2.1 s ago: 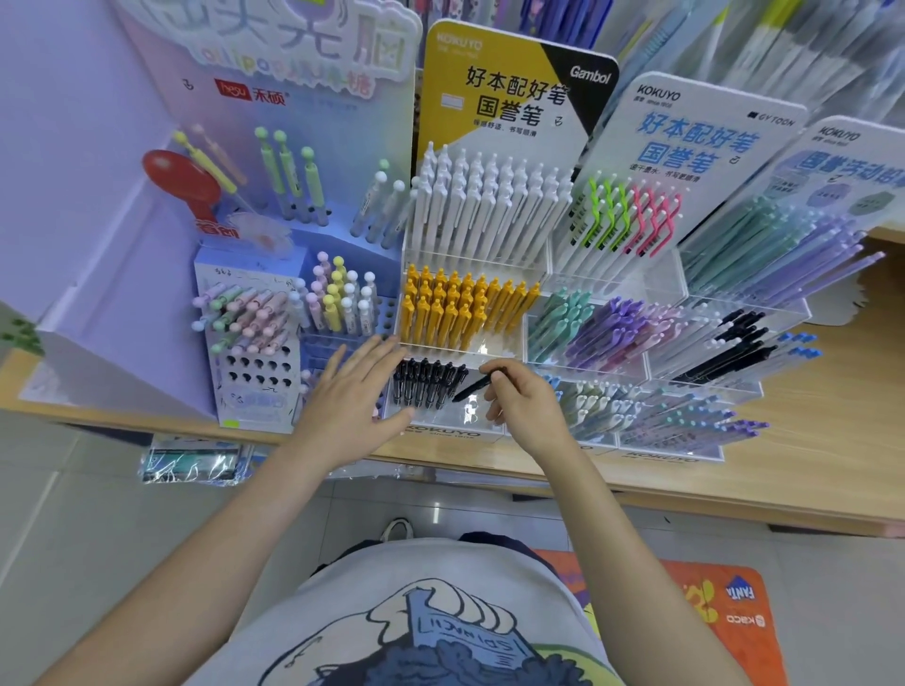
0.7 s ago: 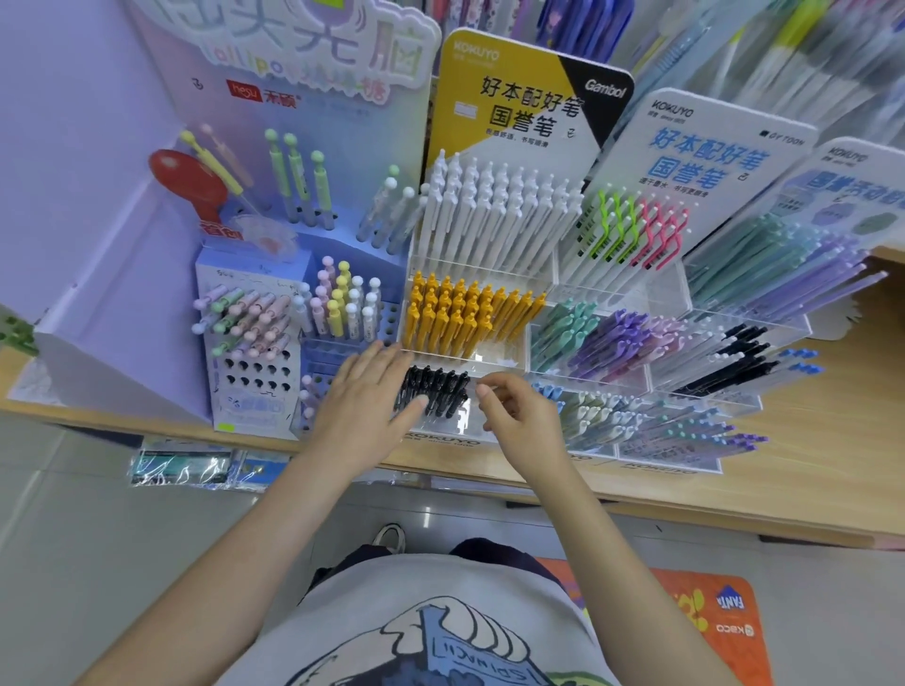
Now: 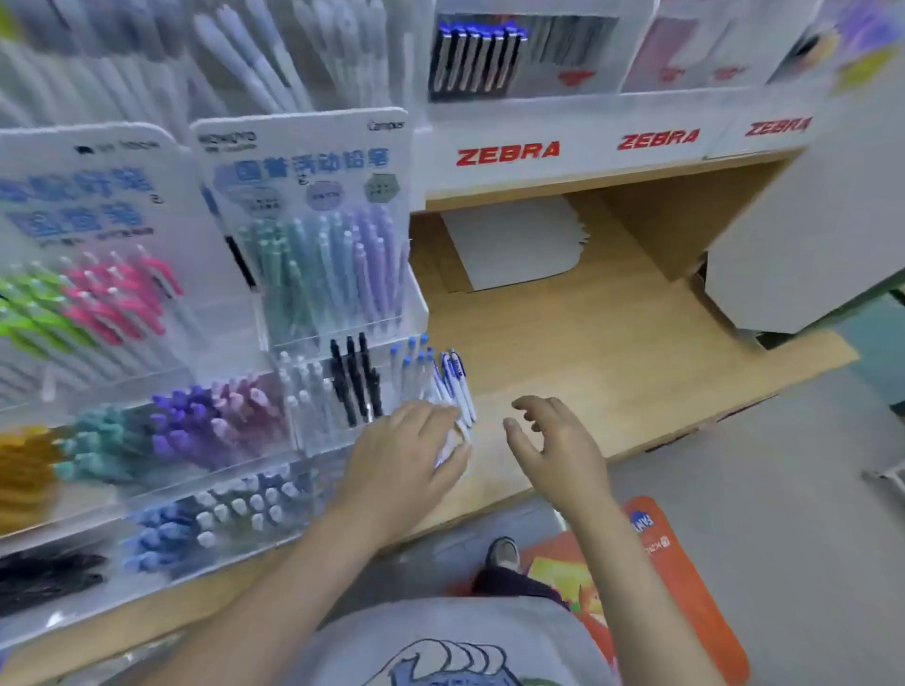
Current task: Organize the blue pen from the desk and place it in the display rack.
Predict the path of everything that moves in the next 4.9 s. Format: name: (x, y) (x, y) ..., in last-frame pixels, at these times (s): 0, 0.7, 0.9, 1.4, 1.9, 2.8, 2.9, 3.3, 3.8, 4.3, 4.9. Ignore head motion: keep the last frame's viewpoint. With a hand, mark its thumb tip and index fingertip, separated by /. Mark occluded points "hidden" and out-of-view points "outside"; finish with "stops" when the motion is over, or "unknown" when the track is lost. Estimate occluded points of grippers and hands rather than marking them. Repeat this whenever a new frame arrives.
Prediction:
bunch of blue and white pens: (454, 392) (444, 360) (449, 367) (469, 365) (475, 358) (559, 330) (568, 320) (574, 340) (402, 574) outside outside
blue and white pen: hidden hidden hidden hidden hidden hidden hidden (649, 303) (463, 444) outside outside
left hand: (461, 442)/(451, 424) (478, 372)/(435, 358) (473, 376)/(430, 360) (486, 368)/(439, 350) (487, 369)/(465, 360) (583, 315)/(578, 321) (595, 318)/(588, 316) (609, 330)/(595, 337) (472, 568)/(453, 555) outside outside
right hand: (509, 419)/(512, 404) (521, 359)/(520, 330) (520, 360)/(518, 329) (521, 361)/(519, 331) (531, 362)/(517, 360) (589, 309)/(585, 314) (595, 296)/(589, 304) (645, 267)/(631, 278) (389, 451)/(378, 436) (44, 646)/outside outside

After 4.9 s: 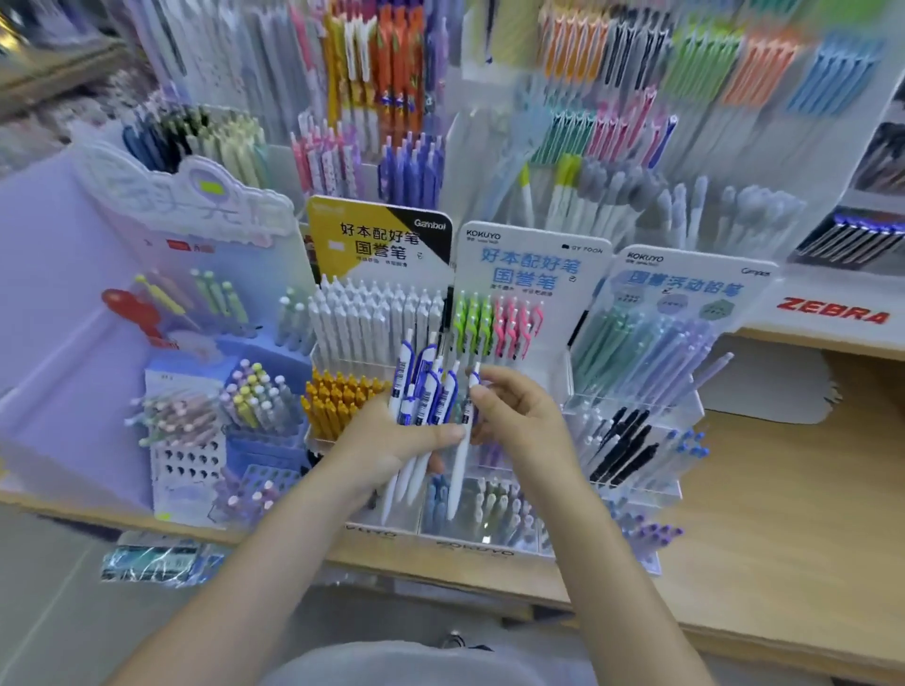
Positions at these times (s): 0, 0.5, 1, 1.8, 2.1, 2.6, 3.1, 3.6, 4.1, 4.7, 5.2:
bunch of blue and white pens: (419, 421) (464, 372) (473, 359) (487, 354) (501, 360) (509, 370) (491, 363) (492, 362) (492, 358) (492, 362) (518, 373)
blue and white pen: (464, 441) (590, 324) (571, 314) (547, 323) stops
blue and white pen: hidden hidden hidden hidden hidden (539, 361) (591, 333) (581, 326) (564, 329) stops
left hand: (462, 428)/(454, 416) (506, 361)/(492, 374) (514, 350)/(505, 361) (527, 351)/(520, 360) (542, 364)/(534, 364) (549, 374)/(542, 378) (538, 357)/(528, 369) (536, 354)/(527, 369) (535, 352)/(526, 371) (541, 353)/(531, 369) (557, 381)/(561, 379)
right hand: (472, 389)/(470, 374) (603, 323)/(612, 309) (577, 316)/(580, 299) (552, 324)/(559, 318) (543, 328)/(543, 327) (555, 338)/(562, 326) (627, 303)/(649, 294) (596, 307)/(610, 294) (576, 308)/(581, 303) (574, 315)/(578, 305) (563, 350)/(563, 347)

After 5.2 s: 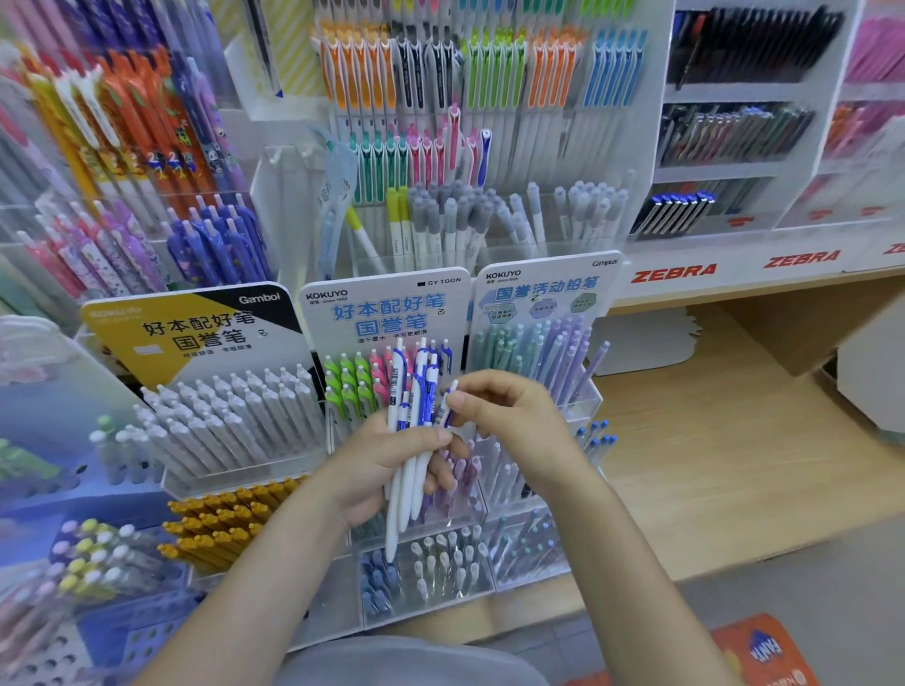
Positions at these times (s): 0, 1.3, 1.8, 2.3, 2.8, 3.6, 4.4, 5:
bunch of blue and white pens: (410, 438) (388, 444) (385, 442) (390, 440) (387, 448) (405, 454) (364, 449) (363, 449)
blue and white pen: (443, 416) (474, 359) (466, 355) (455, 357) (456, 356) (460, 361) hidden hidden
blue and white pen: hidden hidden hidden hidden hidden (424, 434) (461, 366) (451, 359)
left hand: (453, 436)/(458, 426) (431, 439)/(428, 437) (427, 438)/(425, 437) (432, 440)/(429, 441) (430, 432)/(434, 434) (449, 439)/(449, 448) (406, 431)/(390, 448) (404, 426)/(390, 447)
right hand: (450, 399)/(448, 397) (484, 342)/(483, 328) (478, 339)/(475, 327) (458, 346)/(450, 344) (459, 342)/(456, 346) (430, 404)/(436, 414) (457, 363)/(471, 364) (444, 357)/(457, 353)

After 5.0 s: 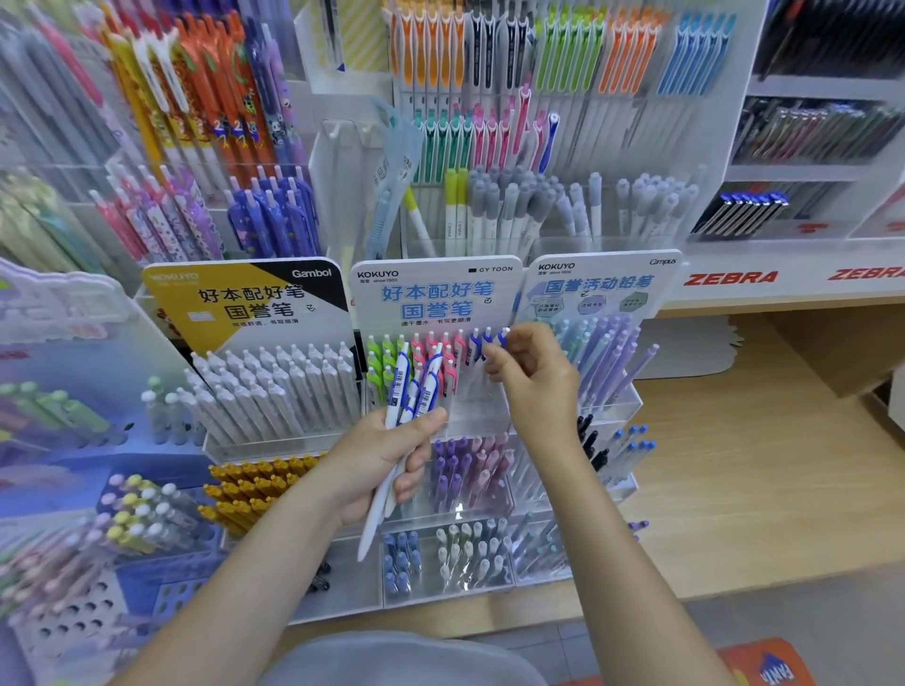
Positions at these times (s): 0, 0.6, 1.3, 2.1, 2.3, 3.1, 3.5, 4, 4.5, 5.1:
bunch of blue and white pens: (403, 431) (406, 425) (439, 436) (409, 419) (422, 419) (432, 416) (442, 424) (445, 414) stops
blue and white pen: (495, 349) (478, 357) hidden hidden hidden hidden hidden hidden hidden hidden
blue and white pen: hidden hidden (474, 418) (507, 363) (503, 354) hidden hidden hidden hidden hidden
blue and white pen: hidden hidden hidden hidden hidden (466, 389) (516, 379) (511, 397) (539, 375) (516, 365)
left hand: (446, 413)/(429, 432) (448, 408)/(432, 428) (480, 435)/(467, 441) (441, 387)/(434, 421) (462, 424)/(460, 414) (471, 402)/(469, 411) (483, 403)/(485, 411) (491, 418)/(482, 436) (485, 425)/(481, 415) (472, 407)/(477, 417)
right hand: (487, 347)/(503, 343) (466, 365)/(484, 367) (494, 379)/(491, 399) (521, 361)/(518, 347) (504, 363)/(503, 350) (495, 360)/(483, 369) (541, 356)/(531, 357) (539, 360)/(525, 350) (577, 358)/(565, 345) (523, 366)/(521, 349)

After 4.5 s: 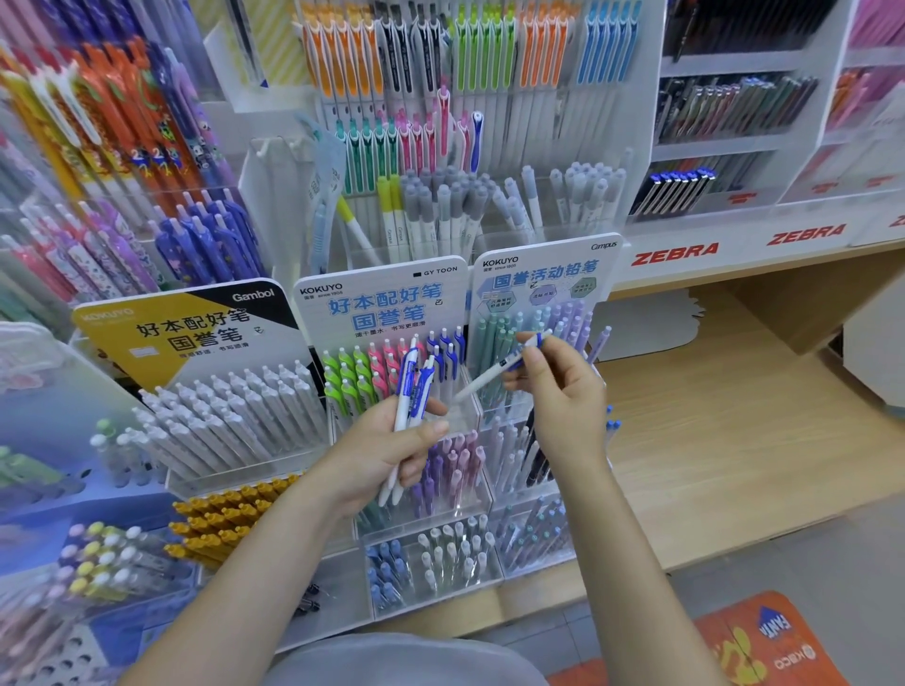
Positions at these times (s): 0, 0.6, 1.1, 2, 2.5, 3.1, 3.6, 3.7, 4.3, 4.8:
bunch of blue and white pens: (406, 417) (406, 422) (400, 422) (389, 426) (387, 416) (403, 400) hidden hidden hidden hidden
blue and white pen: (496, 371) (475, 363) (462, 357) hidden hidden hidden hidden hidden hidden hidden
blue and white pen: hidden hidden hidden (482, 360) (453, 372) hidden hidden hidden hidden hidden
blue and white pen: hidden hidden hidden hidden hidden hidden (458, 388) (476, 375) (465, 363) hidden
blue and white pen: hidden hidden hidden hidden hidden hidden (424, 395) (421, 391) (405, 413) (419, 403)
left hand: (448, 426)/(444, 416) (431, 410)/(440, 419) (424, 408)/(438, 415) (403, 419)/(422, 430) (401, 411)/(422, 420) (414, 400)/(430, 417) (439, 398)/(455, 410) (419, 394)/(438, 409) (410, 397)/(425, 404) (427, 396)/(437, 400)
right hand: (531, 349)/(518, 338) (482, 363)/(478, 346) (466, 356)/(467, 353) (510, 349)/(506, 330) (459, 379)/(452, 360) (458, 372)/(451, 369) (472, 377)/(469, 373) (503, 360)/(503, 353) (466, 371)/(467, 362) (463, 375)/(459, 377)

